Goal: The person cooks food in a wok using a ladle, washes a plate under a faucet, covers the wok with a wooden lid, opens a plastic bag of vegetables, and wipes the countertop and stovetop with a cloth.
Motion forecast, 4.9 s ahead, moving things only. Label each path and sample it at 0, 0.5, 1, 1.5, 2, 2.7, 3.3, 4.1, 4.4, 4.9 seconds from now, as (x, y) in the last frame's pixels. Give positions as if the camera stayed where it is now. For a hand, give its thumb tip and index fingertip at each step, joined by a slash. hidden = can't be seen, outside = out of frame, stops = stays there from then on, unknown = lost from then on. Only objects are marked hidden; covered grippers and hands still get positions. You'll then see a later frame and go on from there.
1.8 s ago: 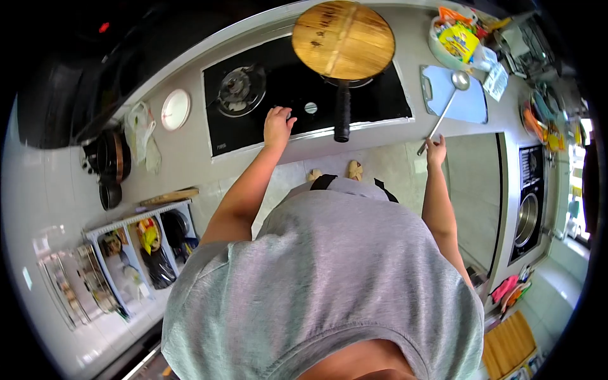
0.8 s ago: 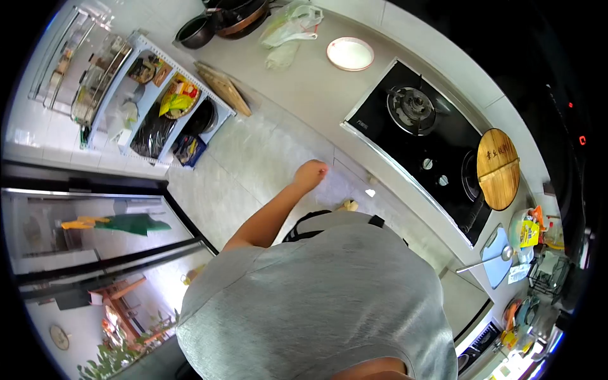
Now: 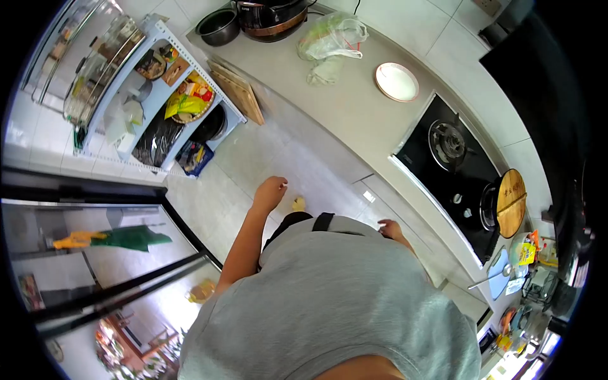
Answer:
clear plastic bag of green vegetables: (333, 38) (333, 38) (330, 37) (299, 2) (217, 20) (219, 124) (182, 215) (192, 293) (231, 309) (223, 282)
left hand: (284, 187)/(285, 184) (236, 140)/(238, 136) (218, 110)/(219, 107) (216, 78)/(219, 76) (239, 9)/outside (210, 81)/(215, 82) (189, 202)/(191, 206) (197, 288)/(199, 292) (211, 314)/(215, 316) (233, 291)/(235, 294)
right hand: (381, 229)/(377, 223) (334, 101)/(335, 95) (357, 30)/(357, 36) outside outside (220, 197)/(221, 203) (176, 214)/(208, 207) (207, 298)/(207, 296) (203, 300)/(203, 299) (223, 291)/(220, 294)

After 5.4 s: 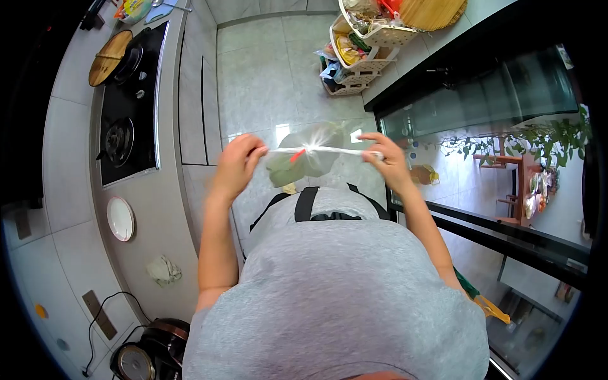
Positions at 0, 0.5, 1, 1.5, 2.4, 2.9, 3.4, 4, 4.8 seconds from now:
clear plastic bag of green vegetables: (306, 157) (279, 146) (275, 84) outside (370, 2) (361, 8) stops
pale green cloth: (163, 271) (163, 271) (163, 271) (163, 271) (163, 271) (163, 271) (163, 271) (164, 275) (180, 320)
left hand: (266, 150)/(259, 151) (280, 161)/(271, 141) (299, 56)/(293, 42) (294, 18)/(291, 7) (251, 99)/(245, 90) (236, 243)/(226, 240) (237, 285)/(232, 287) (243, 315)/(241, 316) (187, 333)/(180, 329)
right hand: (364, 155)/(366, 159) (273, 126)/(271, 131) (311, 58)/(305, 52) outside outside (247, 91)/(231, 90) (197, 221)/(193, 228) (165, 267)/(162, 278) (177, 327)/(171, 327)

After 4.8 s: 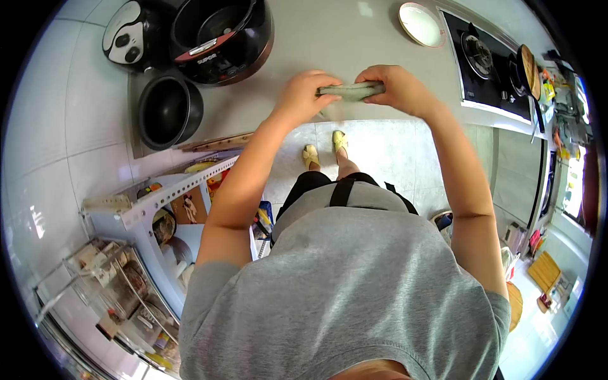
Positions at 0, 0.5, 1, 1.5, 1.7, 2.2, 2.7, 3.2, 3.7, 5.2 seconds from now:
pale green cloth: (350, 92) (323, 87) (426, 87) (364, 80) (351, 83) (441, 70) (428, 85) (347, 34) (292, 12) (341, 107)
left hand: (336, 103)/(337, 88) (297, 125)/(298, 111) (326, 76)/(324, 64) (323, 71)/(317, 59) (320, 72)/(318, 60) (316, 71)/(313, 57) (315, 71)/(311, 57) (316, 72)/(308, 59) (315, 73)/(307, 58) (317, 193)/(317, 179)
right hand: (369, 101)/(362, 83) (304, 97)/(308, 73) (425, 89)/(431, 75) (350, 85)/(361, 65) (343, 90)/(345, 68) (438, 70)/(446, 58) (423, 83)/(435, 75) (337, 35)/(341, 17) (281, 14)/outside (347, 130)/(335, 108)

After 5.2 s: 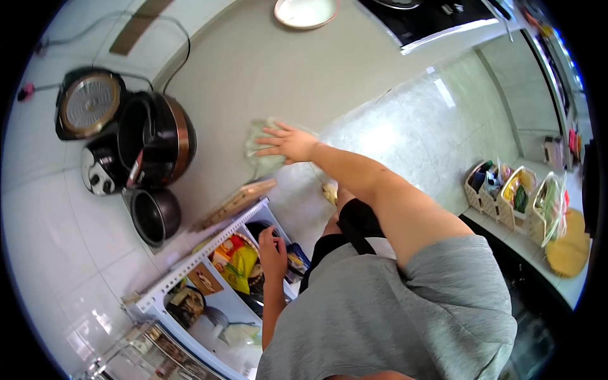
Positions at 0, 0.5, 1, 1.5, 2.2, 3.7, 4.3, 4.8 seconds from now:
pale green cloth: (271, 145) (375, 82) (431, 25) (402, 27) (460, 31) (466, 28) (444, 37) outside
left hand: (281, 239)/(274, 227) (313, 199)/(312, 187) (365, 137)/(363, 128) (376, 118)/(375, 113) (387, 72)/(386, 70) (431, 77)/(429, 75) (404, 91)/(402, 89) (420, 104)/(416, 103)
right hand: (288, 164)/(258, 154) (381, 103)/(369, 80) (428, 37)/(428, 19) (395, 37)/(388, 22) (452, 34)/(457, 24) (463, 33)/(461, 19) (447, 30)/(440, 28) outside

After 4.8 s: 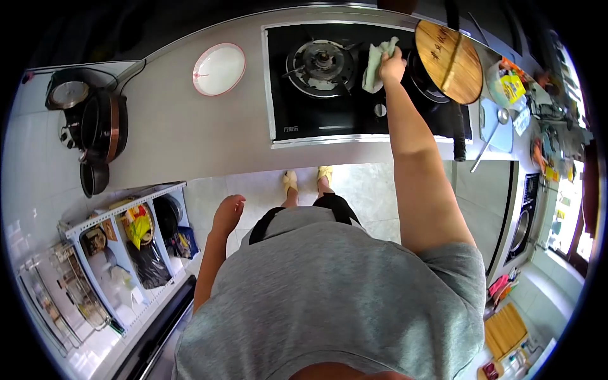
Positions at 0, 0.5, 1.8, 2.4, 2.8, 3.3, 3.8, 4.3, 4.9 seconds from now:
pale green cloth: (377, 65) (359, 89) (387, 115) (390, 101) (388, 105) (375, 132) (354, 126) (296, 134) (275, 160)
left hand: (242, 204)/(242, 200) (246, 202)/(248, 198) (254, 196)/(255, 192) (261, 191)/(263, 186) (259, 191)/(262, 187) (259, 191)/(262, 187) (255, 191)/(257, 187) (257, 182)/(259, 176) (263, 160)/(267, 155)
right hand: (384, 53)/(395, 47) (360, 80)/(368, 67) (390, 117)/(399, 104) (388, 109)/(387, 104) (388, 108)/(388, 108) (374, 139)/(372, 130) (348, 144)/(345, 125) (284, 148)/(279, 129) (298, 145)/(275, 142)

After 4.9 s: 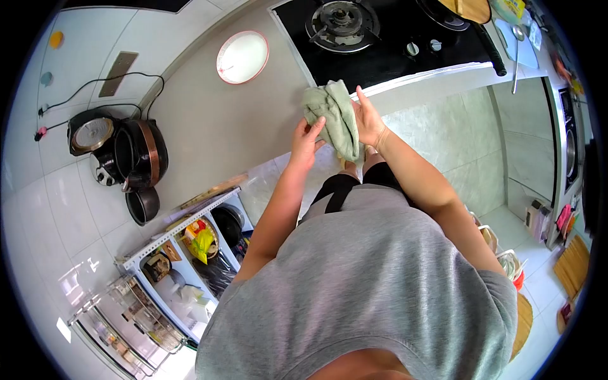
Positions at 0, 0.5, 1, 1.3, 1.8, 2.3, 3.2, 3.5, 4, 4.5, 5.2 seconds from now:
pale green cloth: (333, 116) (331, 85) (331, 85) (326, 82) (302, 85) (307, 68) (288, 33) (317, 76) (377, 71) (368, 70) (263, 21)
white plate with red rim: (242, 57) (242, 57) (243, 58) (235, 70) (213, 89) stops
left hand: (322, 117)/(322, 116) (310, 96)/(283, 87) (241, 80)/(250, 80) (227, 93)/(232, 92) (225, 103)/(219, 93) (319, 74)/(315, 57) (300, 48)/(305, 35) (318, 101)/(331, 91) (383, 93)/(398, 85) (371, 99)/(388, 88) (264, 16)/(260, 9)
right hand: (353, 90)/(328, 96) (375, 93)/(377, 83) (363, 112)/(360, 85) (323, 112)/(325, 85) (339, 95)/(355, 80) (408, 97)/(412, 111) stops

